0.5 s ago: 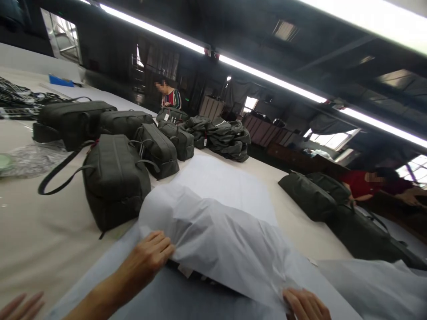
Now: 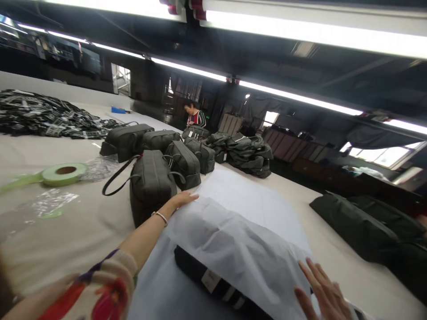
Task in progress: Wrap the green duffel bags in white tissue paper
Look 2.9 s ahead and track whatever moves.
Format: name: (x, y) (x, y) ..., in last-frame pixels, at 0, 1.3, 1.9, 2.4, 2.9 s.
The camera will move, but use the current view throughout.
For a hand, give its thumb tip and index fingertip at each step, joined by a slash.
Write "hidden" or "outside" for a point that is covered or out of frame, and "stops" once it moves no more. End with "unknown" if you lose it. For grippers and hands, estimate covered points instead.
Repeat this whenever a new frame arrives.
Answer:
white tissue paper sheet: (237, 249) (221, 245) (224, 240) (232, 240) (229, 241)
left hand: (198, 192)/(194, 192) (278, 294)/(296, 279) (269, 309)/(282, 297) outside outside
right hand: (292, 291)/(296, 262) (323, 293)/(320, 295) (300, 306)/(293, 300) (286, 298)/(287, 303) outside

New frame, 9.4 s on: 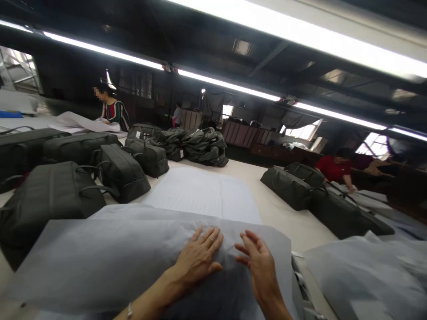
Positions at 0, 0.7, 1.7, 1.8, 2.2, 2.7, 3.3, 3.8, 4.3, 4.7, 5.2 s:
white tissue paper sheet: (167, 262) (183, 251) (186, 251) (191, 252) (198, 255) (204, 254) (203, 255) (202, 256) (185, 252) (181, 253) (185, 249)
piece of clear tape: hidden hidden hidden hidden hidden hidden hidden outside (274, 243) (230, 227) (234, 231)
left hand: (220, 267)/(224, 237) (229, 249)/(225, 224) (229, 229)/(226, 231) (232, 227)/(227, 230) (234, 227)/(227, 230) (233, 226)/(227, 229) (232, 226)/(226, 228) (232, 226)/(226, 227) (228, 230)/(227, 229) (227, 233)/(227, 231) (227, 234)/(227, 227)
right hand: (243, 233)/(247, 229) (239, 236)/(240, 240) (305, 281)/(295, 266) (290, 282)/(282, 281) (308, 290)/(286, 275) (337, 296)/(335, 299) unknown

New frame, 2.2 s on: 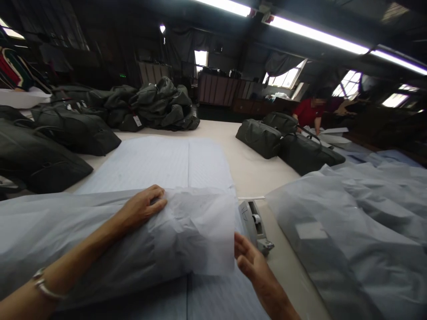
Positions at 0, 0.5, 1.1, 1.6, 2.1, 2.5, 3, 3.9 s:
white tissue paper sheet: (117, 244) (131, 239) (132, 239) (130, 241) (98, 247) (97, 248) (106, 240) (27, 272)
piece of clear tape: hidden hidden hidden (270, 252) (199, 214) (166, 200) (170, 204) hidden
left hand: (166, 200)/(160, 205) (166, 199)/(161, 204) (166, 200)/(161, 202) (166, 200)/(162, 201) (161, 205)/(160, 204) (163, 208)/(163, 206) (161, 209)/(162, 201) (81, 215)/(92, 195)
right hand: (240, 253)/(229, 234) (280, 234)/(280, 233) unknown

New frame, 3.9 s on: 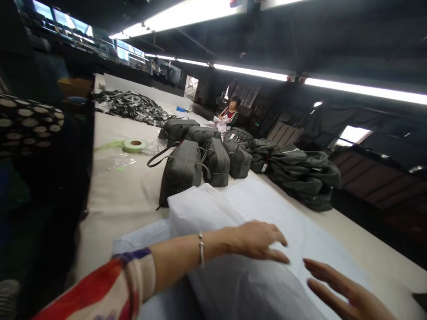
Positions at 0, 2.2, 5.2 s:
white tissue paper sheet: (234, 258) (195, 214) (238, 261)
left hand: (290, 268)/(289, 249) (226, 241)/(224, 231) (228, 231)/(230, 226)
right hand: (313, 284)/(305, 265) (220, 206)/(224, 211) (271, 282)/(278, 293)

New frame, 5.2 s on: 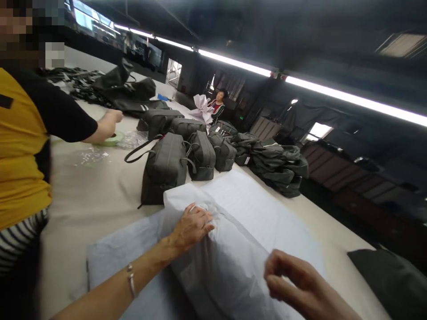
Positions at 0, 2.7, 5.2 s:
green duffel bag: (223, 262) (234, 279) hidden

